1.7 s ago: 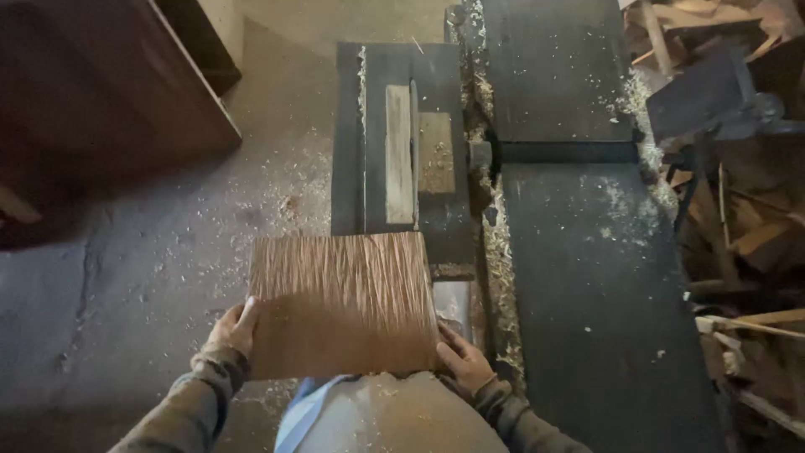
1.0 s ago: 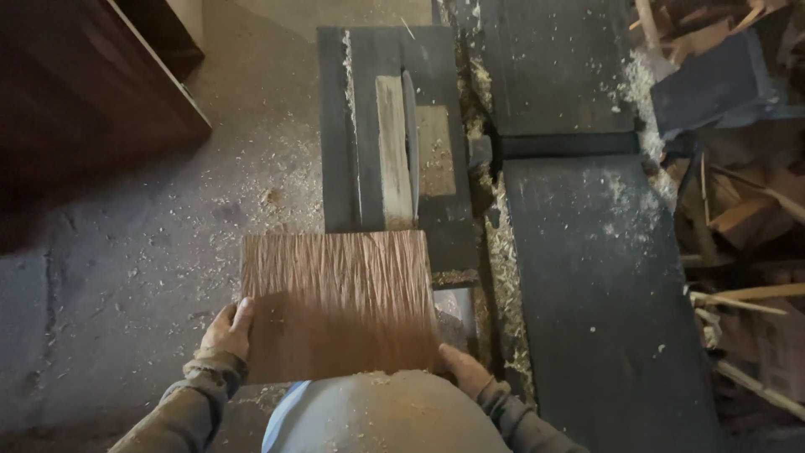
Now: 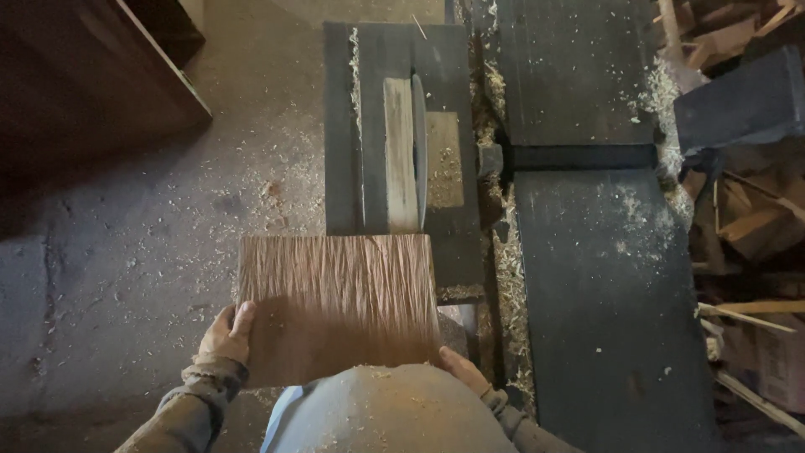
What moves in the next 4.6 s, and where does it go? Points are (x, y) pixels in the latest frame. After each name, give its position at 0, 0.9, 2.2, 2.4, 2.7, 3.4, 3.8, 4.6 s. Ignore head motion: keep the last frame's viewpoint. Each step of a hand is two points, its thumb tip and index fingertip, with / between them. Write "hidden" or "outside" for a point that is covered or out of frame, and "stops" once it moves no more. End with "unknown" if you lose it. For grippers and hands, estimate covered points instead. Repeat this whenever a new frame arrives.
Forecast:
wide grooved wooden board: (338, 308) (338, 300) (340, 282) (339, 277) (339, 273) (338, 264) stops
left hand: (249, 304)/(245, 313) (248, 295)/(249, 315) (248, 275)/(248, 289) (247, 267)/(249, 285) (248, 264)/(246, 277) (246, 253)/(247, 270) (246, 255)/(243, 271) (251, 257)/(239, 269)
right hand: (439, 345)/(427, 345) (439, 332)/(425, 340) (439, 313)/(424, 326) (440, 310)/(429, 319) (440, 305)/(430, 315) (436, 295)/(423, 306) (432, 298)/(413, 308) (437, 310)/(450, 309)

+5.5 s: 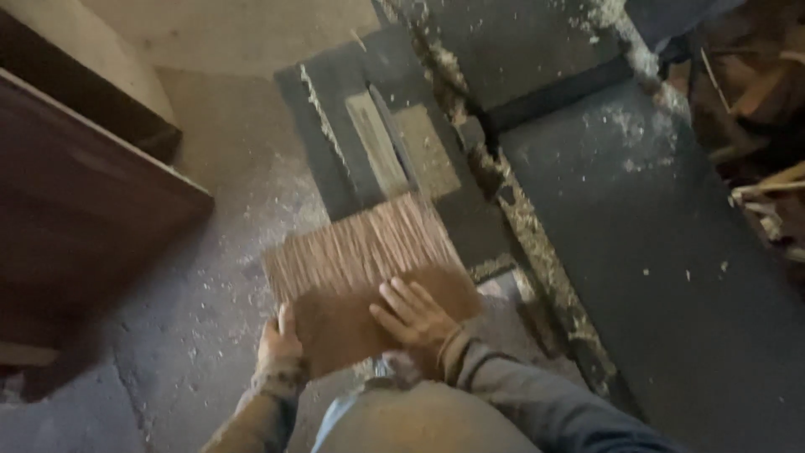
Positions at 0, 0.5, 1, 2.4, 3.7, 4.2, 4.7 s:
wide grooved wooden board: (370, 282) (364, 280) (365, 275) (362, 267) (355, 251) (353, 245) (348, 247)
left hand: (286, 306)/(290, 325) (283, 301)/(284, 320) (280, 300)/(282, 318) (280, 294)/(284, 312) (273, 278)/(280, 301) (270, 271)/(275, 291) (267, 263)/(273, 286)
right hand: (386, 354)/(374, 307) (380, 354)/(371, 303) (377, 342)/(368, 298) (372, 326)/(361, 287) (365, 305)/(354, 272) (362, 304)/(353, 267) (353, 310)/(353, 262)

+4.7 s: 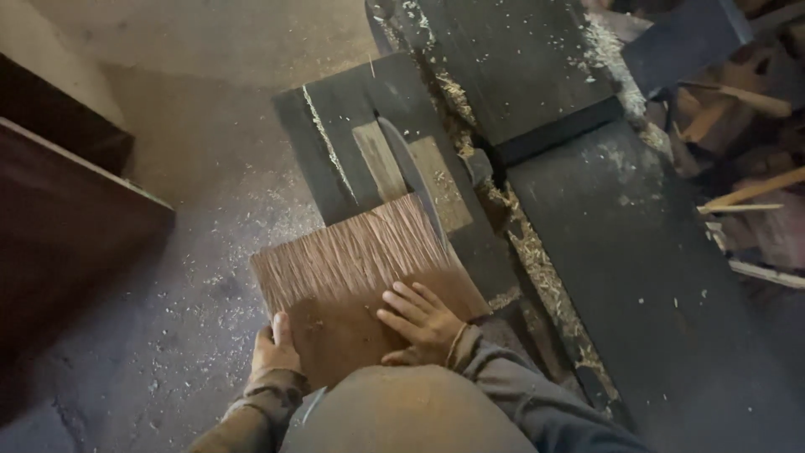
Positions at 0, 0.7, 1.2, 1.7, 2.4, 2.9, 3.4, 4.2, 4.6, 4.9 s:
wide grooved wooden board: (369, 291) (368, 293) (372, 295) (370, 306) (368, 299) (366, 296) (366, 292) (360, 282) (357, 277) (355, 275)
left hand: (280, 312)/(280, 332) (322, 342)/(293, 347) (313, 340)/(279, 347) (321, 347)/(287, 351) (316, 339)/(284, 345) (312, 334)/(281, 340) (315, 332)/(289, 344) (307, 319)/(281, 327) (305, 314)/(282, 323) (302, 310)/(279, 319)
right hand: (385, 364)/(381, 312) (378, 346)/(376, 314) (374, 331)/(381, 304) (381, 326)/(381, 302) (379, 321)/(376, 294) (377, 319)/(375, 292) (376, 313)/(374, 287) (372, 307)/(369, 282) (369, 303)/(367, 278) (368, 300)/(366, 275)

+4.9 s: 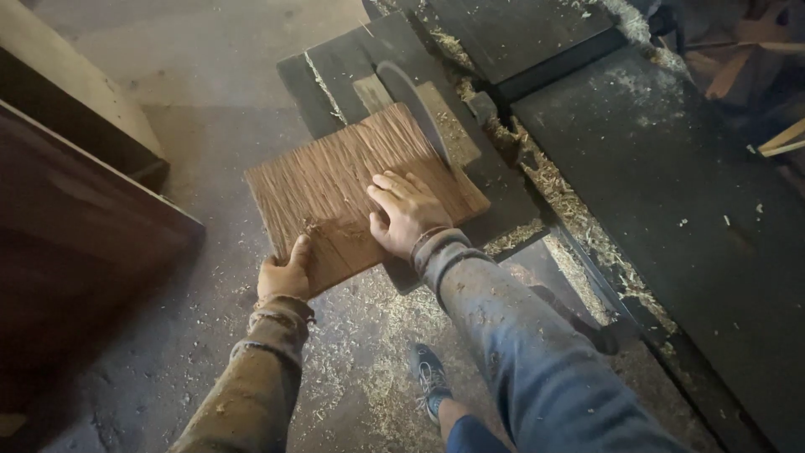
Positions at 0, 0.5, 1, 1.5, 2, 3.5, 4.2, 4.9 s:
wide grooved wooden board: (361, 198) (358, 192) (355, 187) (352, 182) (350, 177) (344, 160) (331, 253) (372, 286)
left hand: (310, 239)/(290, 260) (309, 233)/(292, 255) (306, 229)/(286, 249) (306, 221)/(278, 243) (303, 217)/(280, 240) (298, 203)/(271, 232) (276, 299)/(255, 312) (336, 346)/(310, 367)
right hand: (374, 216)/(369, 189) (370, 210)/(365, 184) (367, 205)/(362, 179) (364, 199)/(359, 172) (361, 195)/(356, 168) (355, 176)/(352, 150) (448, 402)/(442, 382) (517, 140)/(489, 138)

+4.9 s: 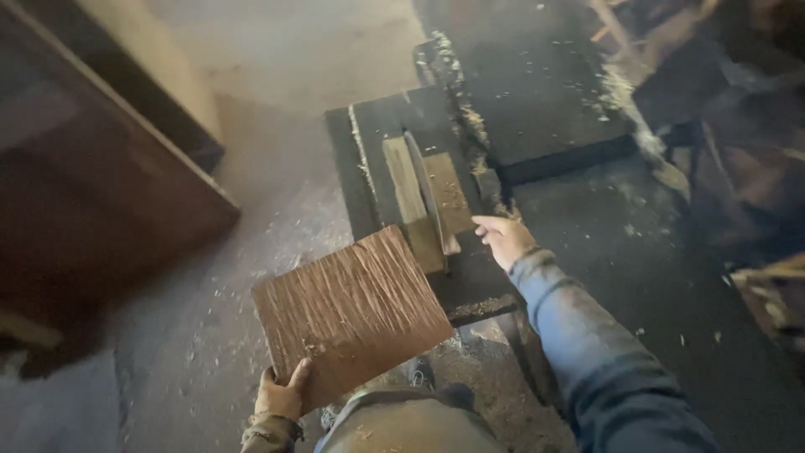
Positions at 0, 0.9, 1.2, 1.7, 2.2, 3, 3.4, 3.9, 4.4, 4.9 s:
wide grooved wooden board: (352, 317) (358, 323) (355, 321) (335, 322) (318, 330) (345, 331) (352, 356) (357, 358) (364, 360) (370, 369)
narrow wooden strip: (445, 229) (454, 268) (453, 267) (454, 279) (452, 286) (528, 284) (521, 277) (511, 264) stops
left hand: (308, 362)/(286, 372) (318, 369)/(296, 381) (312, 363)/(288, 374) (287, 358)/(268, 362) (266, 363)/(247, 366) (304, 381)/(279, 392) (311, 411)/(287, 417) (316, 412)/(289, 419) (320, 414)/(297, 423) (325, 429)/(301, 442)
right hand: (494, 231)/(474, 222) (469, 299)/(474, 286) (450, 301)/(468, 286) (455, 318)/(468, 309) (427, 326)/(460, 316) (500, 301)/(494, 302) (489, 290)/(483, 292) (480, 279)/(477, 284) (478, 301)/(472, 314) (491, 295)/(499, 261)

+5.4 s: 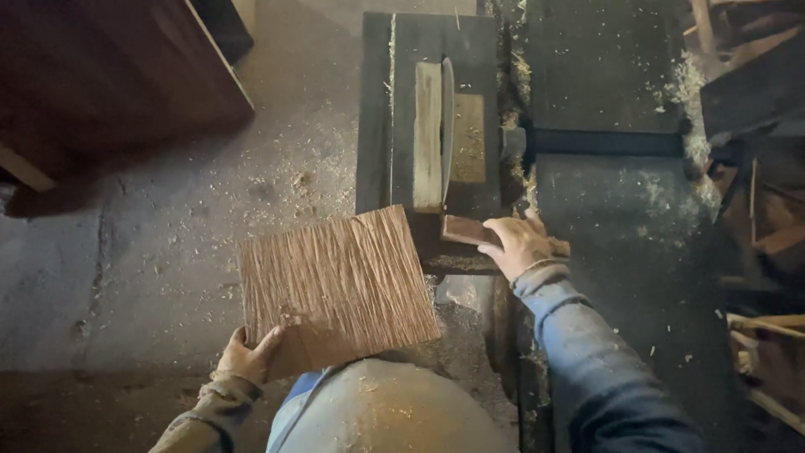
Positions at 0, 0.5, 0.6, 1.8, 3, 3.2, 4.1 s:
wide grooved wooden board: (338, 289) (335, 289) (336, 289) (336, 287) (440, 309) (477, 301) (492, 291)
narrow wooden strip: (504, 238) (506, 227) (506, 226) (506, 208) stops
left hand: (281, 329)/(258, 331) (278, 327)/(259, 330) (277, 326)/(259, 330) (277, 323)/(259, 323) (374, 333)/(351, 320) (414, 324)/(393, 315) (428, 309)/(415, 303)
right hand: (481, 247)/(486, 225) (480, 229)/(488, 211) (487, 237)/(487, 211) (491, 222)/(484, 195) (521, 336)/(541, 316) (543, 347)/(574, 306) (548, 359)/(578, 328)

